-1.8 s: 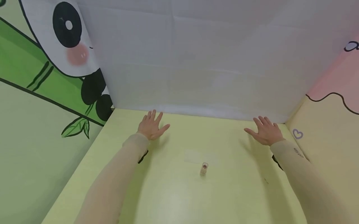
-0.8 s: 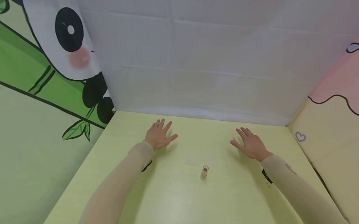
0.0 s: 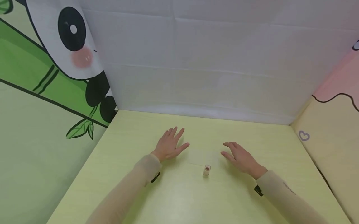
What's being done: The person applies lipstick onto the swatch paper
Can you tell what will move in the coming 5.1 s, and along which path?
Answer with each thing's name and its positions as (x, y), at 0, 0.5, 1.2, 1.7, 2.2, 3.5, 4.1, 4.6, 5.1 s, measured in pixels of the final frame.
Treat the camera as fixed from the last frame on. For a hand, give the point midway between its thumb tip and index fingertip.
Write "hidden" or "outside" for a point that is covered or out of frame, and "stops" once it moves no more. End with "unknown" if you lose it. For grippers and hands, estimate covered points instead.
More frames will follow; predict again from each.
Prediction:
left hand: (181, 136) (186, 139) (191, 147) (198, 153) (206, 165) (206, 171) (206, 170) (207, 169) (206, 166)
right hand: (217, 149) (212, 160) (204, 168) (201, 172) (201, 173) (201, 173) (202, 172) stops

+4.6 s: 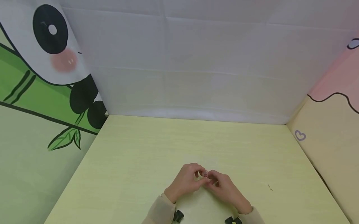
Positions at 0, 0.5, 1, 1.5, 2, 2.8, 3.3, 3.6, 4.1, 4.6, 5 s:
clear plastic lipstick cap: (205, 175) (204, 173) (202, 171) (200, 170) (200, 170) (199, 168) (197, 170) (195, 172) (196, 175) stops
left hand: (203, 177) (202, 175) (199, 171) (195, 170) (194, 171) (194, 169) (193, 171) (192, 173) (192, 177) stops

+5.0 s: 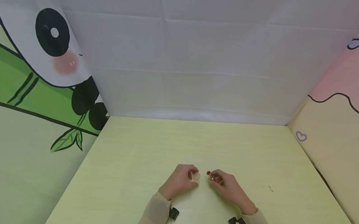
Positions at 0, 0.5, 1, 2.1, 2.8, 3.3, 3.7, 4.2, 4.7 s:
red lipstick in a gold tube: (213, 177) (213, 177) (213, 177) (208, 175) (206, 174) (205, 173) stops
left hand: (194, 178) (195, 176) (196, 172) (202, 174) (203, 173) (201, 172) (201, 171) (200, 170) (199, 169)

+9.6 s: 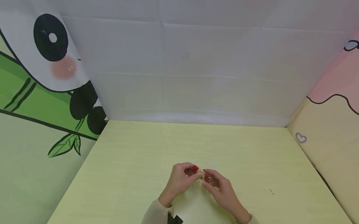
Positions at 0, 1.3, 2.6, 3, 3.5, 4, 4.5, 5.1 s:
red lipstick in a gold tube: (203, 174) (203, 175) (202, 174) (204, 172) (208, 169) (211, 162) (215, 161) (217, 167)
left hand: (196, 173) (197, 174) (197, 173) (199, 171) (201, 169) (200, 164) (191, 150) (196, 155)
right hand: (198, 176) (198, 177) (199, 175) (201, 173) (206, 169) (211, 163) (213, 162) (216, 168)

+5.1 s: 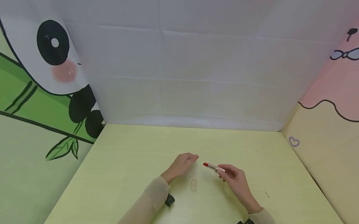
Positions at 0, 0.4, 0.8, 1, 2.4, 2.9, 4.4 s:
left hand: (193, 156) (197, 161) (197, 167) (198, 169) stops

